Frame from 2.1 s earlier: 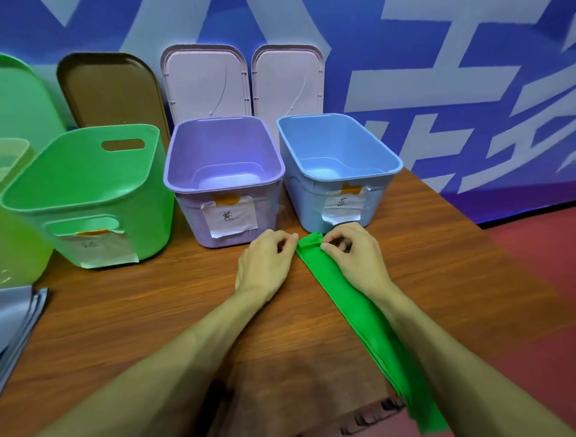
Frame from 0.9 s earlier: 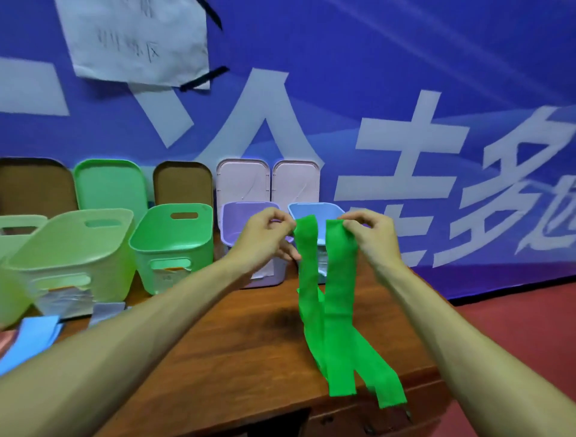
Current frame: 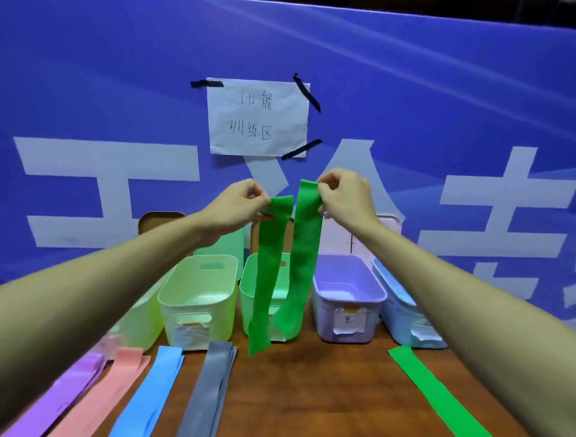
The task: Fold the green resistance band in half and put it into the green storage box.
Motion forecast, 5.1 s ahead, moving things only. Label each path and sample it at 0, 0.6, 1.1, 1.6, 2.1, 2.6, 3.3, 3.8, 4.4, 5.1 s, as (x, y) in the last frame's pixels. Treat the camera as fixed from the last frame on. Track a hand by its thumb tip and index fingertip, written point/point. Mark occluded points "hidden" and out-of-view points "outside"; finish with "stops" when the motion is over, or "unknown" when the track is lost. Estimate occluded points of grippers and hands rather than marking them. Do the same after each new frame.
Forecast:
green resistance band: (303, 259) (287, 259) hidden hidden hidden hidden hidden hidden hidden hidden
green resistance band: (266, 275) (256, 268) hidden hidden hidden hidden hidden hidden hidden hidden
green resistance band: (436, 394) (436, 394) (436, 394) (436, 394) (454, 423) (449, 423) (452, 411) (384, 326) (351, 284) (277, 289)
green resistance band: hidden hidden hidden hidden hidden hidden (412, 374) (359, 305) (250, 302) (261, 290)
left hand: (270, 197)/(269, 202) (263, 234)/(263, 238) (281, 271)/(287, 266) (383, 371)/(388, 370) (393, 348)/(391, 352) (396, 357)/(396, 357) (377, 358)/(378, 358) (323, 276)/(323, 277) (260, 206)/(259, 209) (266, 275)/(269, 273)
right hand: (326, 185)/(317, 187) (293, 227)/(287, 226) (320, 274)/(310, 274) (427, 357)/(420, 354) (421, 351)/(417, 348) (411, 348)/(413, 349) (418, 340)/(428, 338) (408, 264)/(405, 264) (342, 195)/(339, 192) (284, 260)/(282, 259)

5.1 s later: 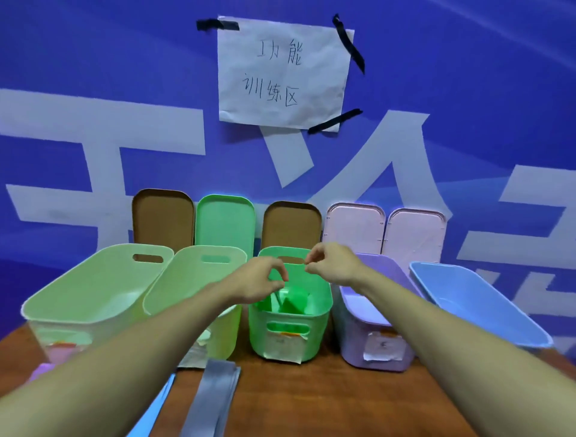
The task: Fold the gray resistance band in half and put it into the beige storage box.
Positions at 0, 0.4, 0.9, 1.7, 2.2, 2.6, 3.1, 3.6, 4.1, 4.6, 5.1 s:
gray resistance band: (212, 398) (212, 398) (212, 398) outside outside outside outside (207, 409) (214, 226) (205, 310) hidden
gray resistance band: hidden hidden hidden hidden (204, 433) (203, 433) outside (138, 436) (143, 246) (176, 297) hidden
left hand: (282, 283)/(286, 281) (235, 297)/(261, 287) (166, 377)/(193, 375) (192, 399)/(202, 381) (200, 403)/(204, 378) (208, 370)/(207, 368) (193, 365)/(191, 370) (143, 278)/(160, 276) (152, 144)/(164, 140) (177, 270)/(191, 257) (196, 377)/(213, 372)
right hand: (308, 265)/(304, 263) (289, 313)/(282, 309) (248, 363)/(241, 357) (237, 367)/(236, 360) (290, 385)/(287, 382) (290, 385)/(287, 382) (287, 382)/(285, 379) (236, 260)/(233, 257) (244, 129)/(246, 123) (227, 258)/(225, 255) (236, 373)/(231, 374)

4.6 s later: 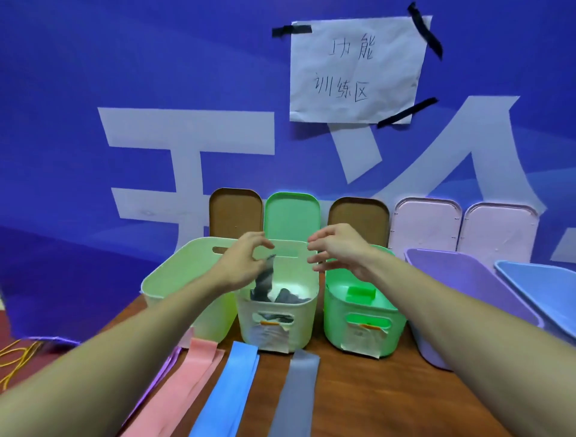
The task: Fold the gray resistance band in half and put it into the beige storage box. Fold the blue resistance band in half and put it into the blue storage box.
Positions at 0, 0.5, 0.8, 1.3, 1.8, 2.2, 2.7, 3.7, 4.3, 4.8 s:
gray resistance band: (296, 396) (296, 396) (296, 396) outside outside outside outside (310, 225) (280, 264) hidden
gray resistance band: hidden hidden hidden hidden (300, 405) (295, 390) outside (252, 235) (263, 278) hidden
left hand: (263, 259)/(274, 248) (287, 359)/(303, 355) (287, 380)/(297, 366) (290, 362)/(297, 354) (302, 371)/(306, 366) (291, 370)/(292, 377) (254, 348)/(253, 359) (259, 163)/(261, 167) (264, 252)/(269, 240) (219, 314)/(238, 309)
right hand: (311, 248)/(309, 246) (322, 359)/(316, 360) (315, 359)/(317, 346) (342, 367)/(343, 364) (361, 385)/(357, 385) (355, 378)/(354, 378) (350, 348)/(350, 347) (326, 134)/(327, 129) (301, 227)/(299, 224) (279, 320)/(269, 317)

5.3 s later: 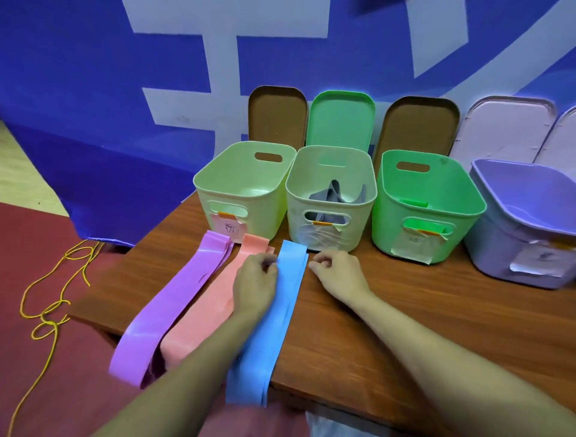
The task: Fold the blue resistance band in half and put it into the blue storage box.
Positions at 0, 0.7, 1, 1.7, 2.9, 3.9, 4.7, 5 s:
blue resistance band: (270, 324) (269, 323) (308, 329) (310, 335) (483, 319) outside outside hidden
blue resistance band: hidden hidden (272, 309) (270, 316) (359, 311) outside outside outside
left hand: (274, 265)/(279, 257) (277, 261)/(287, 261) (289, 257)/(292, 247) (299, 246)/(298, 245) (410, 180)/(419, 166) outside outside outside
right hand: (311, 263)/(309, 264) (318, 257)/(322, 256) (370, 274)/(368, 267) (377, 282)/(372, 278) (515, 211)/(512, 200) outside outside outside

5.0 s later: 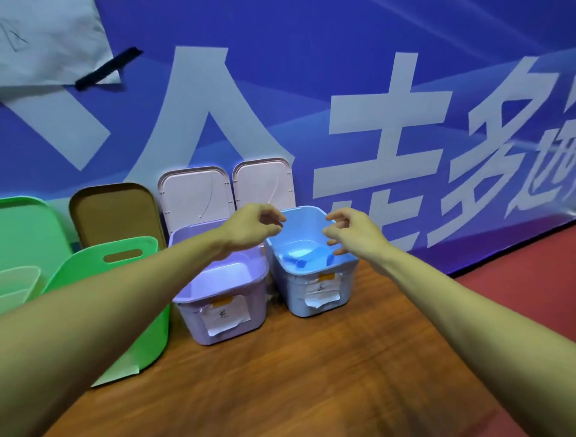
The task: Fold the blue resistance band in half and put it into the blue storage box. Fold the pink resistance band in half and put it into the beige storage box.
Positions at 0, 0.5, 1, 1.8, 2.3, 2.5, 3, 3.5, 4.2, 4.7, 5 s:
blue resistance band: outside outside outside outside outside outside (191, 314) (307, 204) hidden hidden hidden
left hand: (277, 229)/(285, 223) (54, 372)/(72, 360) outside outside outside outside (192, 309)/(186, 315) (292, 200)/(295, 195) (123, 311)/(150, 298) outside outside
right hand: (324, 229)/(325, 219) (143, 301)/(148, 286) outside outside outside outside (272, 218)/(274, 213) (346, 197)/(347, 192) (249, 277)/(238, 272) outside outside

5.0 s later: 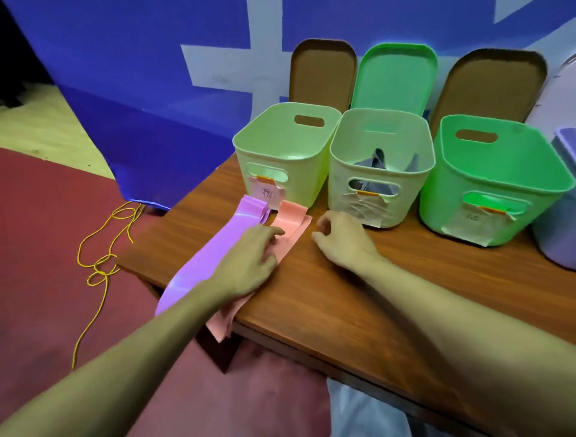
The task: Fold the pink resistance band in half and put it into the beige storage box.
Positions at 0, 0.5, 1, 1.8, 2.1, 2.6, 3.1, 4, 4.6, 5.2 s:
pink resistance band: (275, 248) (276, 242) (290, 281) (308, 284) (308, 284) (316, 262) (377, 179) (335, 11) (295, 154) (295, 154)
pink resistance band: hidden hidden (260, 264) (260, 274) (257, 273) (252, 260) (281, 202) (286, 50) (275, 174) (275, 174)
left hand: (272, 253)/(282, 233) (279, 249)/(285, 235) (278, 220)/(286, 223) (297, 212)/(305, 203) (308, 212)/(303, 210) (302, 170)/(300, 172) (278, 55)/(272, 65) outside (263, 151)/(276, 147) (268, 259)/(279, 239)
right hand: (317, 232)/(317, 224) (307, 211)/(307, 211) (382, 234)/(378, 235) (395, 253)/(392, 253) (394, 252)/(392, 252) (403, 170)/(399, 170) (409, 38)/(410, 35) outside (314, 146)/(308, 151) (296, 270)/(300, 268)

